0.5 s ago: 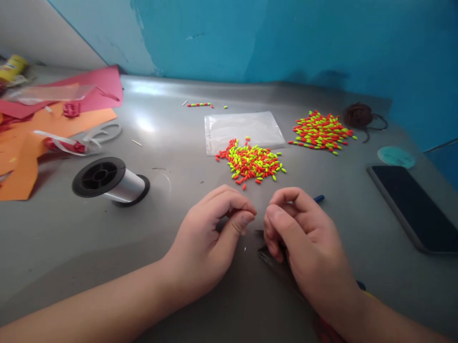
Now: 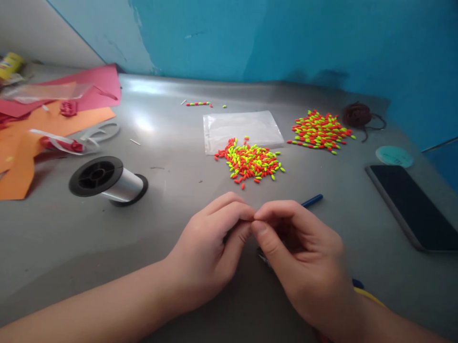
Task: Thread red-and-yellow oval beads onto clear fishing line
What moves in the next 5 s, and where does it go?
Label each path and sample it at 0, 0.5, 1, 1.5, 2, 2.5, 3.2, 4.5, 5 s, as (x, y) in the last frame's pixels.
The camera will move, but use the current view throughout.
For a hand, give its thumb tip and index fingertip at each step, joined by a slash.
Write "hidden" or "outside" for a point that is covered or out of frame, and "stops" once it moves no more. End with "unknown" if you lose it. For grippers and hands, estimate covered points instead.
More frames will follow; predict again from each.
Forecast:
blue-handled pliers: (288, 221) (288, 221) (288, 221) (288, 221) (301, 239) (304, 230) (320, 247) (318, 262) (309, 265)
short piece of clear fishing line: hidden hidden (260, 211) (252, 205) (250, 205) (258, 212) (264, 221) (256, 235) (251, 240)
left hand: (248, 222)/(258, 232) (251, 222)/(260, 231) (250, 220)/(253, 231) (246, 221)/(246, 236) (246, 222)/(240, 235) (250, 228)/(245, 244) (259, 245)/(253, 263) (234, 201)/(244, 199) (241, 193)/(252, 192)
right hand: (255, 223)/(254, 226) (262, 231)/(261, 234) (291, 219)/(290, 203) (307, 268)/(287, 206) (322, 244)/(311, 231) (320, 241)/(302, 223) (328, 250)/(310, 231) (311, 244)/(307, 241) (307, 244)/(303, 241)

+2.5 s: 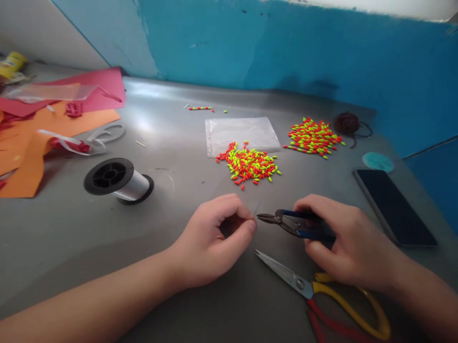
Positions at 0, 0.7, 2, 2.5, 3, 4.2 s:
blue-handled pliers: (293, 223) (305, 236) (305, 249) (298, 252) (310, 242) (297, 230)
short piece of clear fishing line: (256, 210) (261, 218) (254, 231) (250, 235) (267, 217) hidden
red oval bead: (243, 188) (243, 188) (243, 188) (240, 192) hidden (261, 201)
left hand: (250, 223)/(245, 236) (257, 237)/(252, 250) (235, 201)/(244, 199) (241, 193)/(250, 193) (252, 184)/(252, 194) (268, 200)/(268, 206)
right hand: (308, 235)/(294, 220) (315, 242)/(300, 227) (301, 238)/(297, 236) (298, 238)/(294, 236) (299, 233)/(299, 233) (294, 226)/(292, 232)

